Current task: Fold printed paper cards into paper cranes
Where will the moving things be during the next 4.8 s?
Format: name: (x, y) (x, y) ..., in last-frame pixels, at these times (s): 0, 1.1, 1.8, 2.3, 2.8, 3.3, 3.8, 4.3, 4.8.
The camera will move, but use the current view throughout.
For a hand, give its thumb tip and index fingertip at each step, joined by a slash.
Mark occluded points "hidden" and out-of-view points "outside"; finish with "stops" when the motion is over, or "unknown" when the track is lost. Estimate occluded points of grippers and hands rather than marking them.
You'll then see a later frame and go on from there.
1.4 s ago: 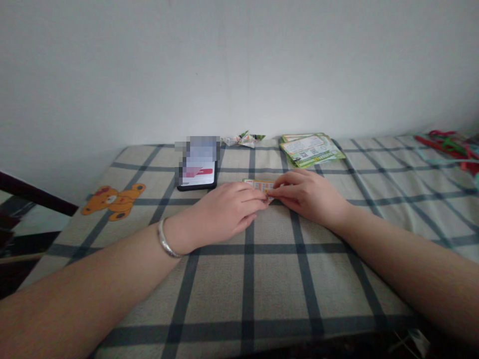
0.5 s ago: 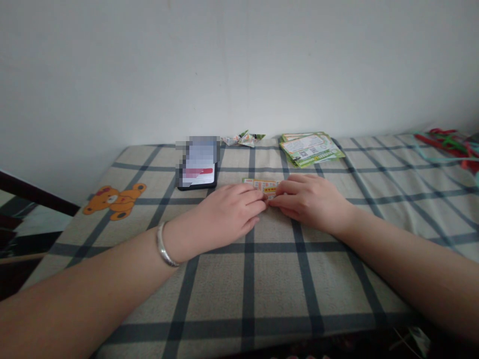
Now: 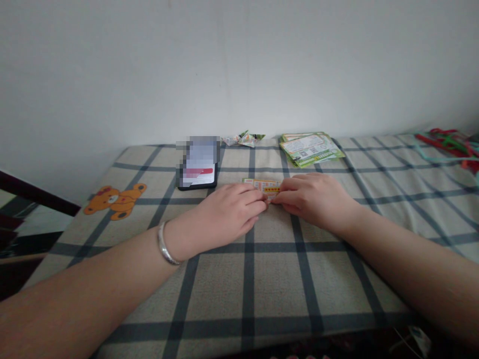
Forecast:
left hand: (257, 218)/(265, 209) (256, 219)/(266, 208) (254, 216)/(262, 211) (256, 214)/(264, 210) (260, 211)/(254, 208) (257, 203)/(252, 204) (256, 203)/(257, 202) (252, 199)/(262, 178) (254, 200)/(272, 180)
right hand: (284, 201)/(275, 201) (294, 191)/(290, 194) (285, 194)/(283, 193) (283, 191)/(285, 193) (276, 202)/(278, 202) (275, 204)/(282, 203) (272, 210)/(271, 198) (278, 192)/(275, 191) (279, 188)/(281, 184)

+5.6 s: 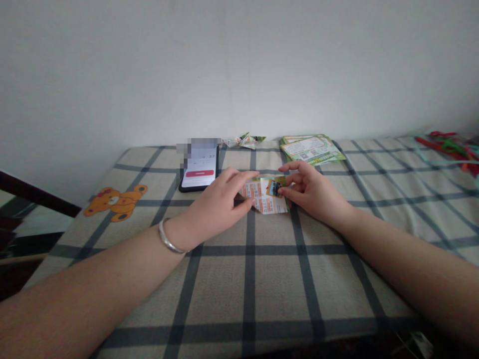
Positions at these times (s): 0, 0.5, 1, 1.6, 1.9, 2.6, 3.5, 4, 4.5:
left hand: (251, 198)/(259, 175) (255, 207)/(262, 210) (256, 213)/(264, 210) (257, 213)/(266, 210) (258, 216)/(271, 213) (257, 217)/(272, 217) (254, 215)/(267, 211) stops
right hand: (279, 191)/(279, 172) (279, 194)/(277, 168) (294, 197)/(280, 195) (283, 207)/(279, 209) (285, 203)/(279, 206) (277, 197)/(275, 197) (280, 197)/(272, 198) (279, 199)/(271, 200) (279, 201)/(273, 200)

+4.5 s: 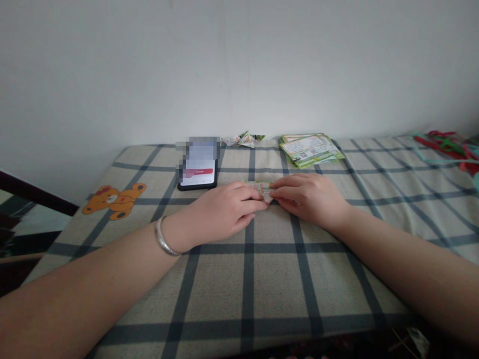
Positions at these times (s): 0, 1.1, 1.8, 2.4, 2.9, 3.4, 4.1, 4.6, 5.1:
left hand: (254, 214)/(268, 208) (256, 218)/(264, 208) (256, 217)/(264, 210) (255, 219)/(267, 209) (255, 219)/(266, 208) (253, 217)/(267, 208) (245, 204)/(250, 200) (249, 201)/(244, 197) (259, 222)/(272, 207)
right hand: (277, 199)/(272, 198) (277, 206)/(273, 207) (277, 205)/(270, 207) (282, 200)/(276, 200) (290, 190)/(286, 195) (290, 189)/(289, 194) (287, 190)/(283, 189) (283, 191)/(281, 187) (283, 191)/(279, 184)

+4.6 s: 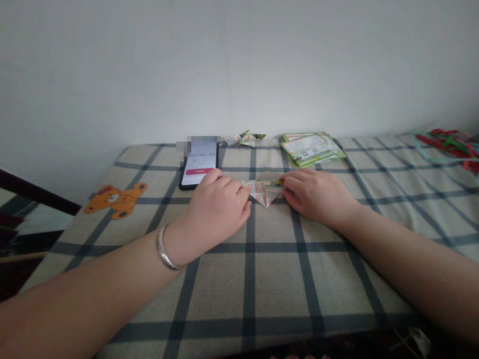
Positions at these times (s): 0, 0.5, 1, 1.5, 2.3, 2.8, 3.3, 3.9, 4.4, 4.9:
folded printed paper card: (265, 191) (267, 190) (263, 187) (263, 193) (266, 203) (265, 201) stops
left hand: (250, 202)/(245, 198) (260, 222)/(273, 208) (260, 213)/(264, 202) (252, 203)/(258, 196) (255, 207)/(264, 201) (256, 207)/(262, 198) (254, 203)/(261, 197) (255, 204)/(264, 199) (257, 213)/(261, 201) (256, 206)/(261, 202)
right hand: (284, 191)/(282, 187) (284, 191)/(280, 184) (285, 193)/(278, 185) (279, 210)/(270, 209) (280, 203)/(270, 198) (280, 200)/(271, 193) unknown

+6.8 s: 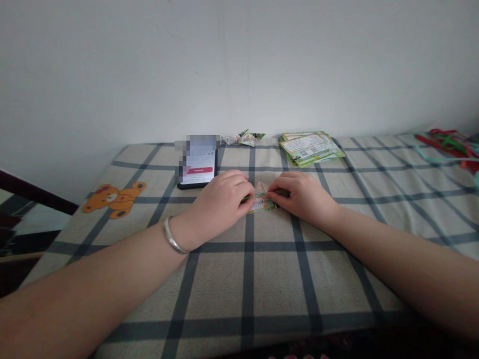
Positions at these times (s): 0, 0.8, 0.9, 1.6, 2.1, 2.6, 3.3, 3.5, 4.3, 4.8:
left hand: (255, 199)/(251, 201) (250, 201)/(258, 200) (253, 203)/(260, 200) (253, 208)/(261, 205) (250, 209)/(261, 204) (247, 210)/(262, 205) (244, 208)/(249, 209) (242, 207)/(247, 208) (241, 205)/(245, 208) (250, 203)/(258, 190)
right hand: (269, 193)/(273, 198) (268, 193)/(273, 198) (269, 193)/(273, 197) (269, 193)/(271, 194) (278, 201)/(266, 203) (282, 199)/(272, 204) (293, 197)/(285, 204) (296, 197)/(286, 203) (298, 193)/(289, 199) (278, 197)/(274, 191)

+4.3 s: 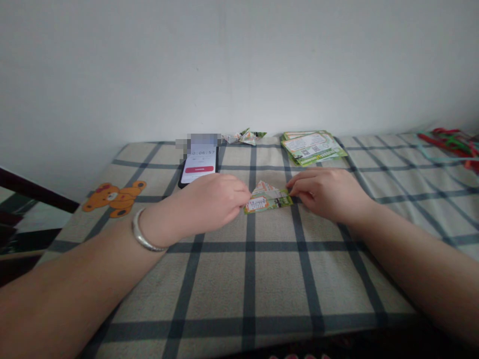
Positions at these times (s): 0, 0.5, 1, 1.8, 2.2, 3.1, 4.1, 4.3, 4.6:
left hand: (242, 203)/(246, 206) (251, 201)/(260, 189) (255, 205)/(257, 185) (259, 196)/(262, 190) (260, 204)/(265, 197) (252, 203)/(259, 202) (255, 206)/(262, 210) stops
right hand: (300, 191)/(291, 197) (279, 195)/(276, 190) (277, 200)/(271, 194) (280, 194)/(284, 193) (282, 194)/(284, 195) (283, 200)/(274, 200) (279, 207)/(271, 205) stops

